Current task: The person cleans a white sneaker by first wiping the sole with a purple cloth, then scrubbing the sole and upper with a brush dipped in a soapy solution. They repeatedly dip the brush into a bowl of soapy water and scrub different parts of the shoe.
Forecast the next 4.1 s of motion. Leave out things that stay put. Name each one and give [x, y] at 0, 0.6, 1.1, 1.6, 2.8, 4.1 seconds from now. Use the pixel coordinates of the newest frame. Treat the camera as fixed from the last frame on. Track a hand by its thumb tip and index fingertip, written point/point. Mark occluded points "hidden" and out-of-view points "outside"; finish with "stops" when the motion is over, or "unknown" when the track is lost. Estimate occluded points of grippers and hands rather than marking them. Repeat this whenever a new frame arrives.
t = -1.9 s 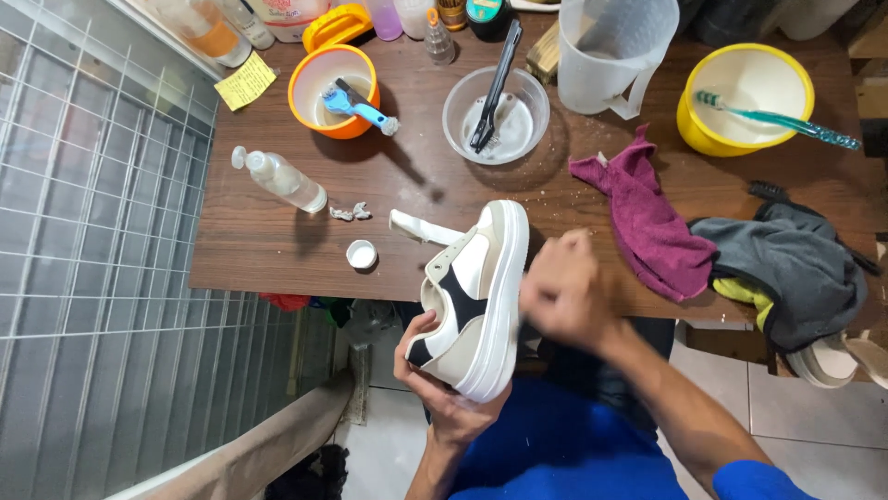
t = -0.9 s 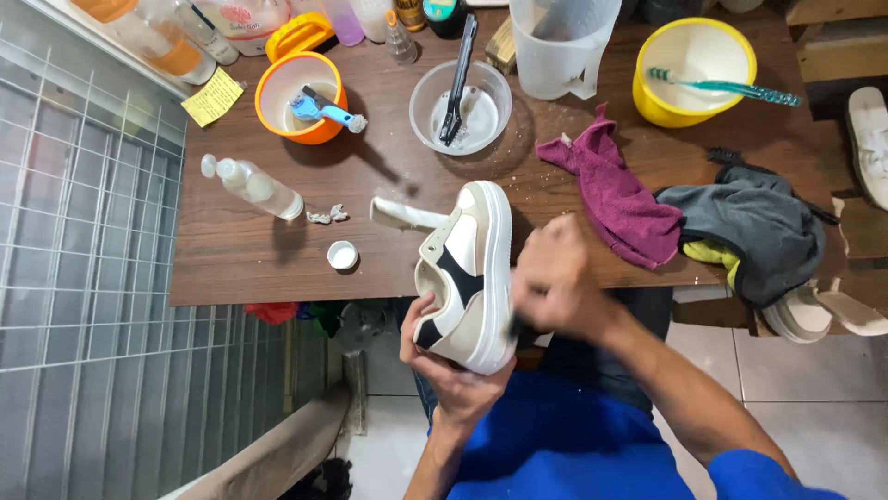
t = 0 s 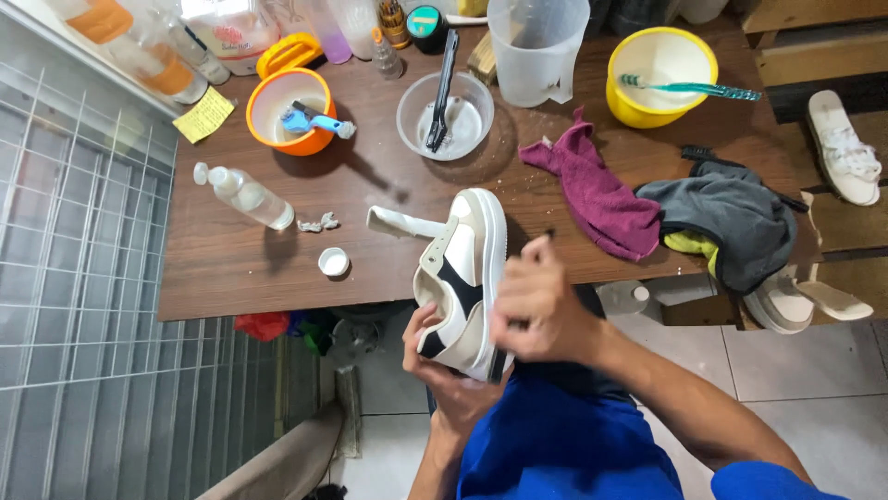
black scrubbing brush with pale bristles: [519, 317] [506, 290] [507, 316] [511, 319] [517, 264] [527, 237]
left hand: [510, 337]/[431, 330] [502, 349]/[428, 347] [497, 349]/[426, 349] [491, 343]/[416, 343] [499, 345]/[421, 331] [491, 344]/[417, 341]
right hand: [502, 290]/[515, 315] [504, 267]/[523, 290] [500, 286]/[522, 310] [492, 290]/[505, 318] [499, 255]/[517, 282] [514, 224]/[529, 253]

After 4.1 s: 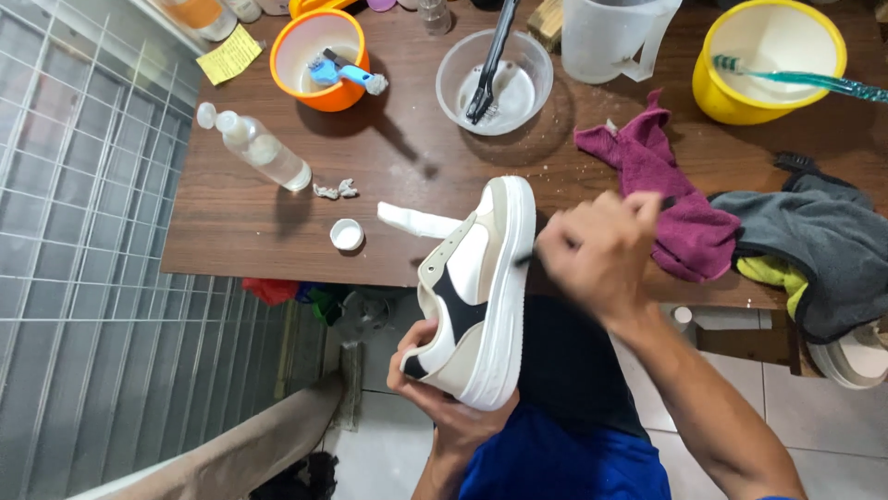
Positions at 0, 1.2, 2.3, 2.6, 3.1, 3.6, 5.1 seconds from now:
white sneaker with beige and black panels: [475, 294] [463, 296] [484, 298] [487, 295] [477, 291] [471, 286] [438, 297]
black scrubbing brush with pale bristles: [569, 242] [527, 305] [581, 219] [569, 228] [574, 218] [572, 209] [551, 93]
left hand: [507, 363]/[422, 349] [501, 369]/[405, 351] [515, 363]/[430, 356] [509, 355]/[433, 349] [496, 321]/[417, 334] [453, 345]/[387, 347] [419, 341]/[352, 313]
right hand: [555, 224]/[568, 261] [526, 268]/[547, 302] [552, 213]/[563, 244] [556, 205]/[571, 238] [559, 200]/[573, 237] [557, 197]/[574, 232] [560, 81]/[568, 110]

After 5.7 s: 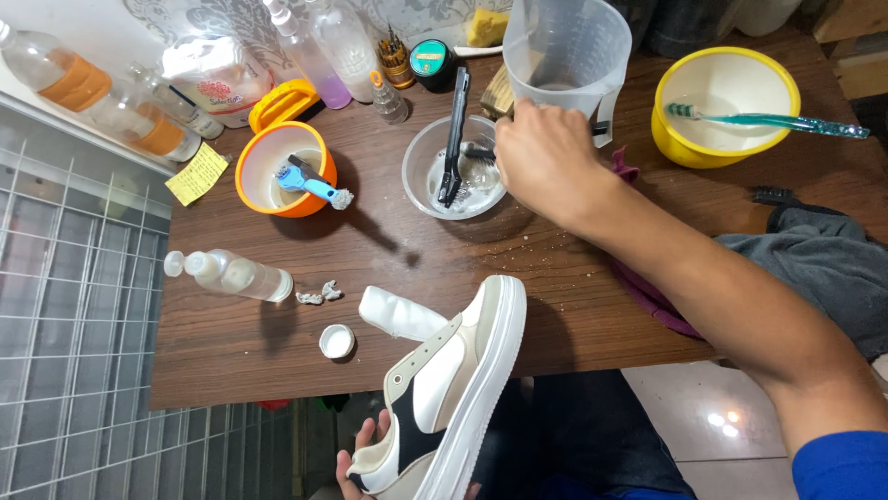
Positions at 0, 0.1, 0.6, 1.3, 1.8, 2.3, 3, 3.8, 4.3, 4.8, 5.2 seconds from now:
white sneaker with beige and black panels: [441, 389] [439, 389] [443, 397] [464, 399] [467, 398] [470, 397] [477, 395] [477, 399] [475, 399] [460, 399] [458, 396]
black scrubbing brush with pale bristles: [508, 150] [506, 143] [562, 278] [570, 281] [567, 286] [571, 287] [570, 299] [561, 315] [544, 339] [563, 315] [554, 318]
left hand: [345, 456]/[370, 417] [347, 456]/[369, 419] [352, 466]/[371, 426] outside/[392, 482] [412, 479]/[392, 466] outside/[397, 469] outside/[408, 478] outside/[418, 482] [439, 499]/[416, 485] [396, 492]/[388, 471] [399, 496]/[390, 475]
right hand: [510, 147]/[518, 148] [508, 144]/[518, 146] [530, 260]/[567, 282] [548, 259]/[574, 284] [550, 265]/[571, 292] [550, 272]/[575, 292] [555, 272]/[577, 297] [542, 295]/[569, 318] [523, 324]/[547, 342] [540, 292]/[570, 315] [536, 295]/[558, 322]

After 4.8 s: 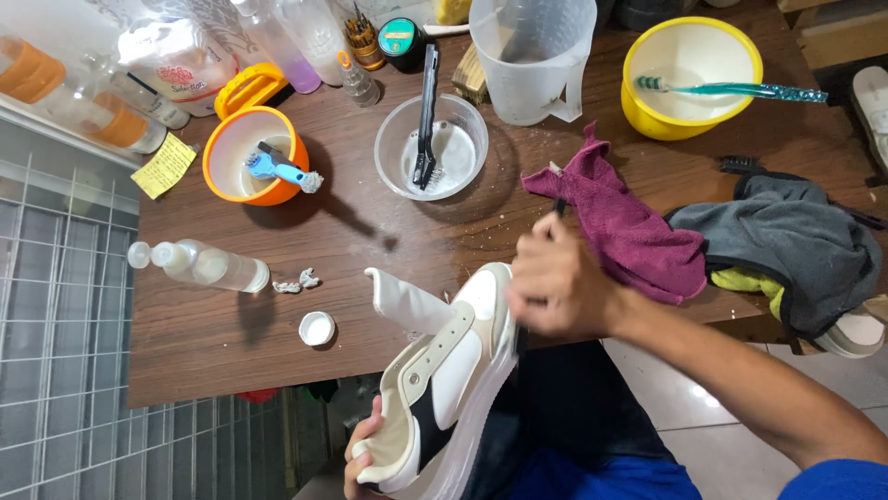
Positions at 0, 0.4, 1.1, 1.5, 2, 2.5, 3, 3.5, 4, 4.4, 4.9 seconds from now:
white sneaker with beige and black panels: [440, 381] [438, 378] [433, 375] [432, 377] [429, 369] [428, 378] [465, 318] [476, 267] [480, 286] [471, 286] [491, 293]
black scrubbing brush with pale bristles: [534, 292] [525, 294] [531, 263] [514, 352] [514, 316] [550, 223] [574, 199] [643, 241] [627, 351] [709, 290] [688, 242]
left hand: [378, 474]/[369, 454] [381, 477]/[372, 457] [406, 432]/[365, 445] [387, 468]/[369, 448] [461, 423]/[367, 443] [460, 429]/[368, 444] [388, 392]/[378, 371] [491, 324]/[382, 304] [554, 325]/[475, 234] [541, 335]/[514, 235] [551, 350]/[544, 239]
right hand: [512, 270]/[541, 291] [507, 272]/[530, 298] [512, 258]/[542, 278] [503, 320]/[517, 334] [505, 312]/[522, 328] [534, 189]/[557, 232] [550, 217]/[526, 165] [536, 306]/[562, 199] [520, 353]/[533, 238] [600, 273]/[547, 208] [643, 201]/[683, 229]

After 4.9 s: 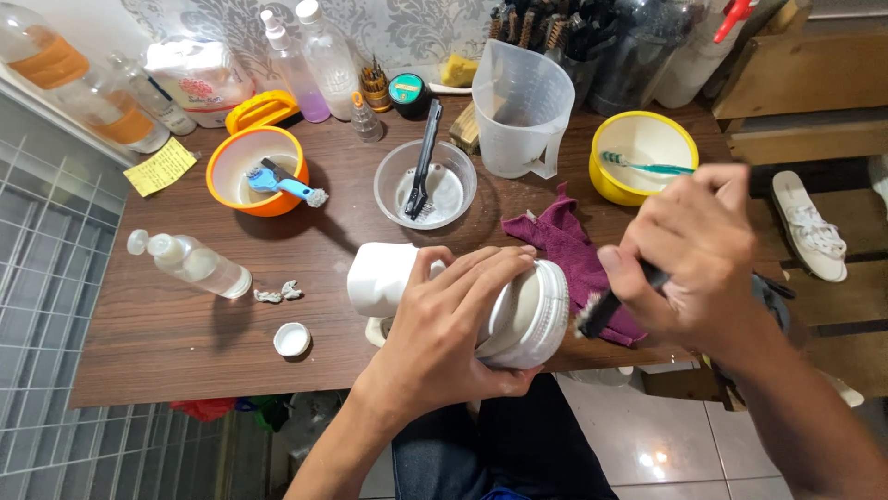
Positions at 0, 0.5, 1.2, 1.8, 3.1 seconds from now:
white sneaker with beige and black panels: [479, 308] [479, 312] [486, 318] [494, 310] [496, 300]
black scrubbing brush with pale bristles: [641, 278] [655, 262] [654, 289] [675, 261] [644, 280]
left hand: [525, 366]/[529, 264] [546, 356]/[527, 269] [571, 349]/[534, 298] [571, 341]/[546, 285] [571, 318]/[536, 273]
right hand: [609, 241]/[638, 268] [597, 274]/[629, 290] [630, 256]/[651, 278] [638, 252]/[656, 302] [608, 254]/[631, 287]

